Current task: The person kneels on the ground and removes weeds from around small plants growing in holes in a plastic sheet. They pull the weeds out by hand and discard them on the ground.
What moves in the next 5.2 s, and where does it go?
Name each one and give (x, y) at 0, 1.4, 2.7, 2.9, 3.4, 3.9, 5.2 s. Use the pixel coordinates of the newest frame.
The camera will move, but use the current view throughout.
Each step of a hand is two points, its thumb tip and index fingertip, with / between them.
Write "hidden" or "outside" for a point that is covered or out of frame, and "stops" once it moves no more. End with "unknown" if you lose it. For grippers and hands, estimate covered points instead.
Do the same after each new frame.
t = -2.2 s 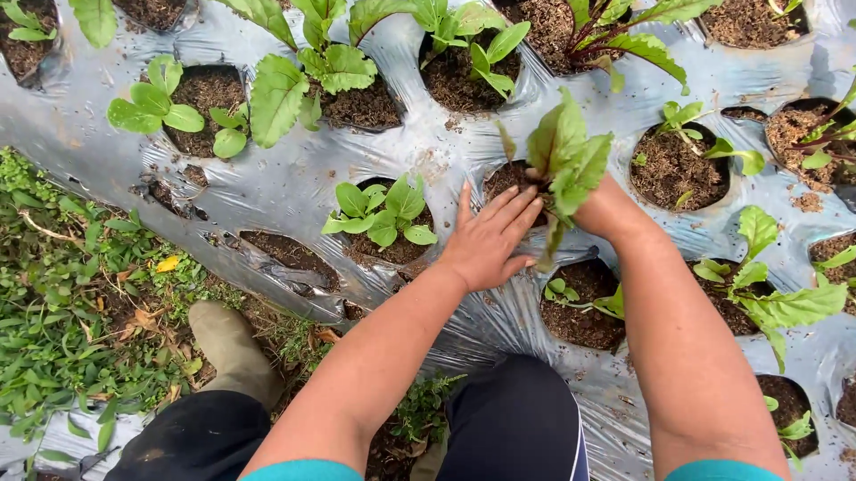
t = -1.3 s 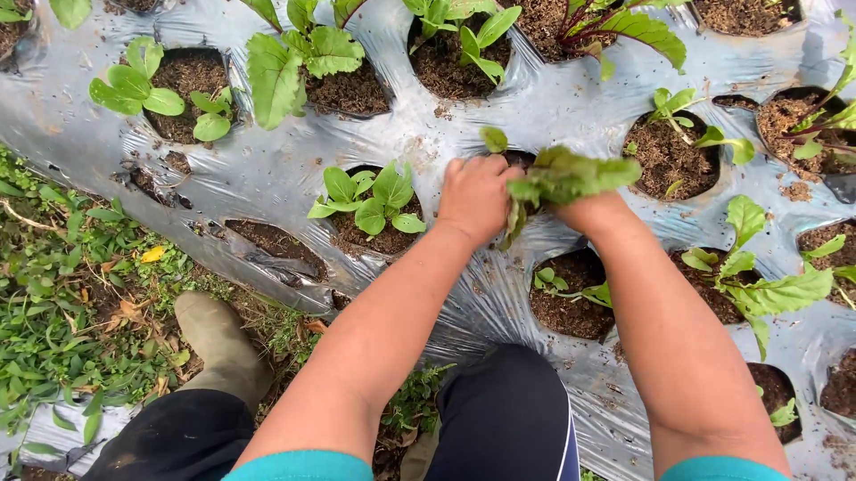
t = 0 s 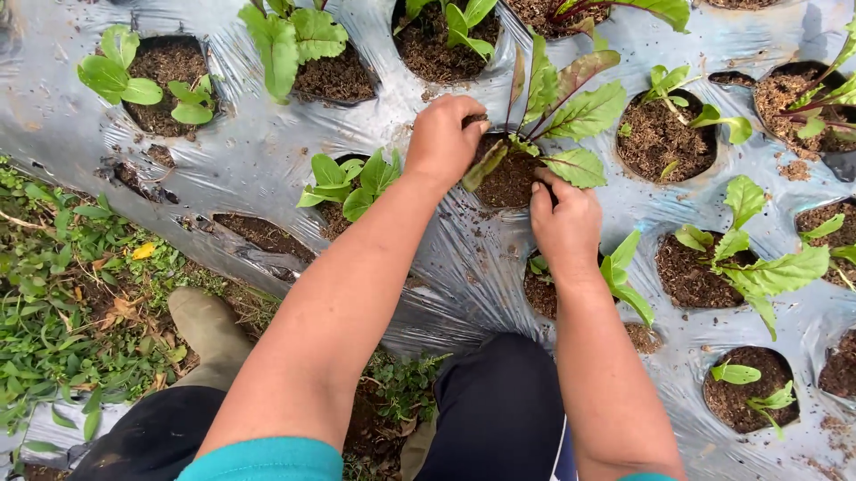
round-leaved green seedling: (350, 184) (350, 184) (350, 184) (339, 211) (337, 198) (345, 198) (353, 189)
left hand: (483, 125)/(482, 112) (364, 254)/(370, 256) (314, 221)/(330, 210) (302, 201)/(307, 195) (311, 216)/(322, 209) (303, 217)/(310, 209) (342, 194)/(337, 182)
right hand: (537, 186)/(537, 170) (435, 208)/(438, 183) (441, 208)/(431, 183) (400, 195)/(383, 186) (373, 193)/(376, 149) (372, 175)/(380, 174) (360, 253)/(352, 222)

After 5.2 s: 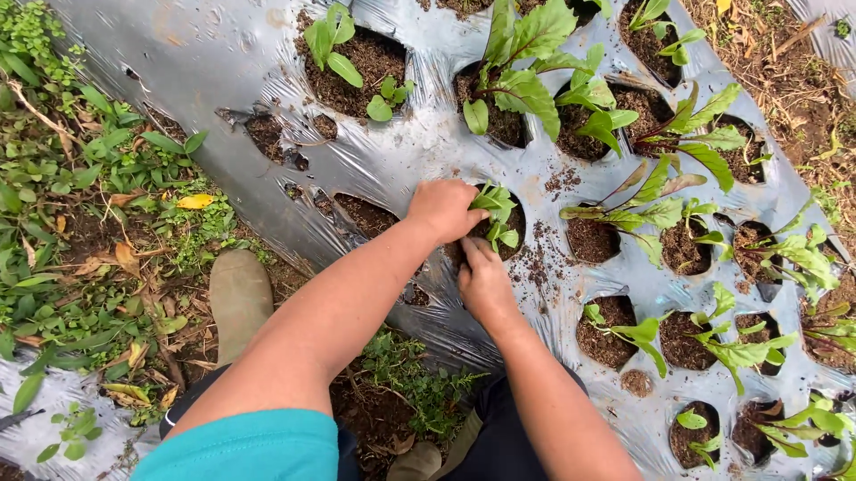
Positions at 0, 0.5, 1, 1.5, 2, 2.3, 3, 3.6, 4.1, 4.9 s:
round-leaved green seedling: (496, 214) (469, 221) stops
large leafy beet seedling: (516, 67) (516, 67) (516, 67) (516, 67) (497, 54) (506, 61) (512, 70) (522, 55) (513, 55) (513, 55)
small green seedling with oval leaves: (330, 40) (330, 40) (330, 40) (330, 40) (330, 40) (330, 40) (330, 40) (330, 40) (330, 40) (309, 21)
left hand: (484, 215)/(471, 203) (462, 250)/(450, 224) (398, 255)/(405, 221) (450, 138)/(457, 116) (440, 99)/(454, 70) (440, 108)/(457, 90) (448, 121)/(455, 99) (446, 122)/(454, 87) (438, 90)/(453, 72) (297, 20)/(315, 23)
right hand: (464, 266)/(462, 238) (474, 268)/(475, 255) (472, 291)/(472, 267) (503, 147)/(512, 137) (476, 114)/(486, 111) (484, 103)/(491, 98) (504, 133)/(505, 125) (472, 131)/(492, 93) (464, 129)/(453, 106) (342, 124)/(325, 92)

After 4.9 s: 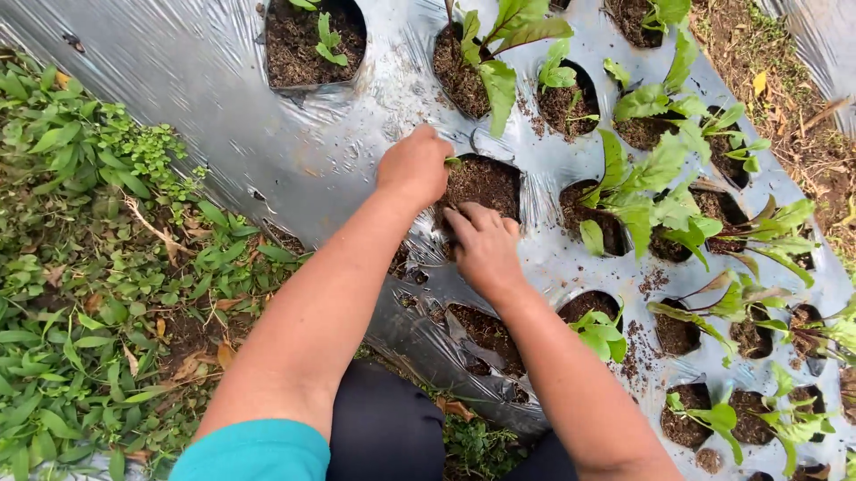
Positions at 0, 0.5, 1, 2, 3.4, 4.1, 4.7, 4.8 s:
small green seedling with oval leaves: (451, 162) (441, 182) (463, 176) (473, 171) stops
left hand: (442, 162)/(454, 161) (442, 167)/(446, 163) (440, 159)/(436, 159) (456, 81)/(453, 59) (463, 108)/(443, 61) (467, 120)/(460, 91) (467, 128)/(466, 90) (458, 134)/(455, 92)
right hand: (463, 243)/(447, 212) (477, 219)/(465, 192) (500, 200)/(487, 171) (486, 135)/(470, 120) (483, 116)/(467, 98) (501, 134)/(492, 89) (453, 316)/(469, 310) (448, 318)/(469, 313)

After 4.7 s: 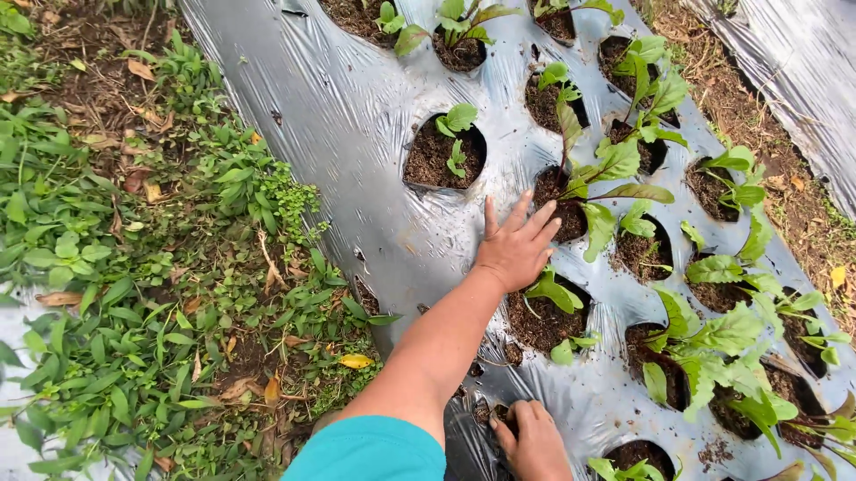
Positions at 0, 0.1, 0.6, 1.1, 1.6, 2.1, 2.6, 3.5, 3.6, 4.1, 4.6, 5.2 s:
left hand: (554, 251)/(560, 220) (545, 253)/(549, 219) (500, 276)/(500, 235) (541, 411)/(532, 358) (426, 324)/(403, 281) (416, 114)/(368, 92) (425, 118)/(374, 110) (426, 195)/(438, 170) (425, 196)/(442, 163) (419, 189)/(433, 140) (423, 175)/(446, 131) (432, 200)/(458, 161)
right hand: (494, 422)/(512, 421) (488, 423)/(511, 424) (486, 420)/(507, 407) (476, 409)/(495, 391) (490, 414)/(504, 392) unknown

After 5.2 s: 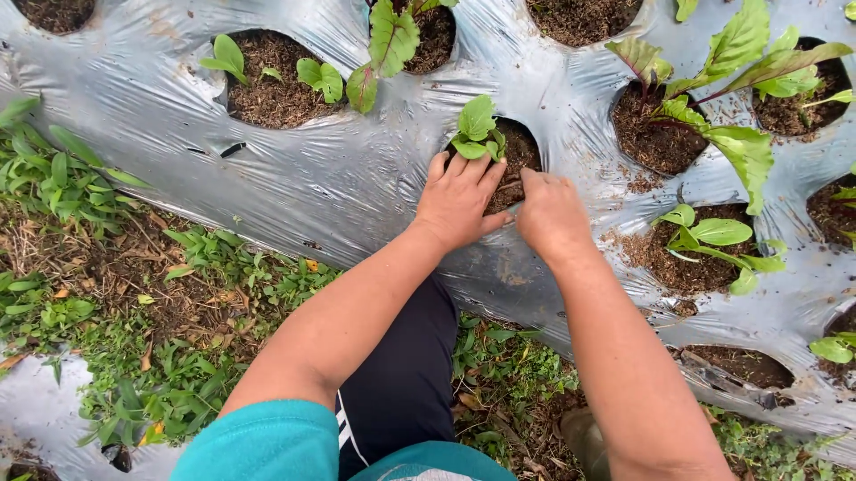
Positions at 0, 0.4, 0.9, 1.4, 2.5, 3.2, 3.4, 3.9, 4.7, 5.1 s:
left hand: (503, 220)/(501, 161) (500, 198)/(489, 194) (502, 211)/(489, 167) (471, 180)/(466, 178) (489, 177)/(478, 161) (478, 203)/(453, 153) (468, 212)/(446, 162) (460, 220)/(441, 170) (499, 251)/(486, 202) (492, 231)/(492, 177)
right hand: (529, 203)/(522, 174) (531, 223)/(521, 201) (536, 214)/(533, 190) (517, 192)/(521, 185) (522, 194)/(529, 189) (530, 160)/(516, 147) (507, 157)/(505, 120) (491, 157)/(479, 135) (539, 225)/(516, 222) (525, 188)/(523, 178)

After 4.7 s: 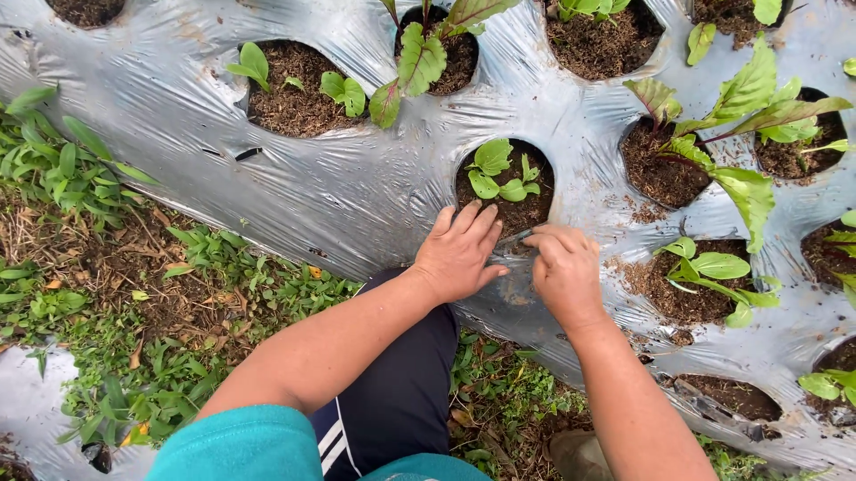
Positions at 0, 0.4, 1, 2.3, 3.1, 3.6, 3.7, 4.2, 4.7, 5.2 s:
beet seedling with dark-veined leaves: (423, 47) (423, 47) (423, 47) (423, 47) (423, 47) (444, 42) (417, 41) (436, 26) outside (455, 23)
left hand: (507, 271)/(497, 222) (500, 251)/(505, 198) (507, 247)/(505, 192) (515, 244)/(489, 193) (417, 110)/(382, 20) (394, 140)/(408, 64) (396, 139)/(409, 73) (417, 57)/(413, 63) outside (418, 76)/(408, 54)
right hand: (549, 249)/(526, 244) (535, 210)/(533, 201) (564, 261)/(570, 246) (551, 268)/(558, 249) (443, 100)/(434, 68) (473, 56)/(470, 55) (461, 49)/(460, 52) (461, 88)/(466, 82) (432, 97)/(408, 41) (468, 73)/(465, 72)

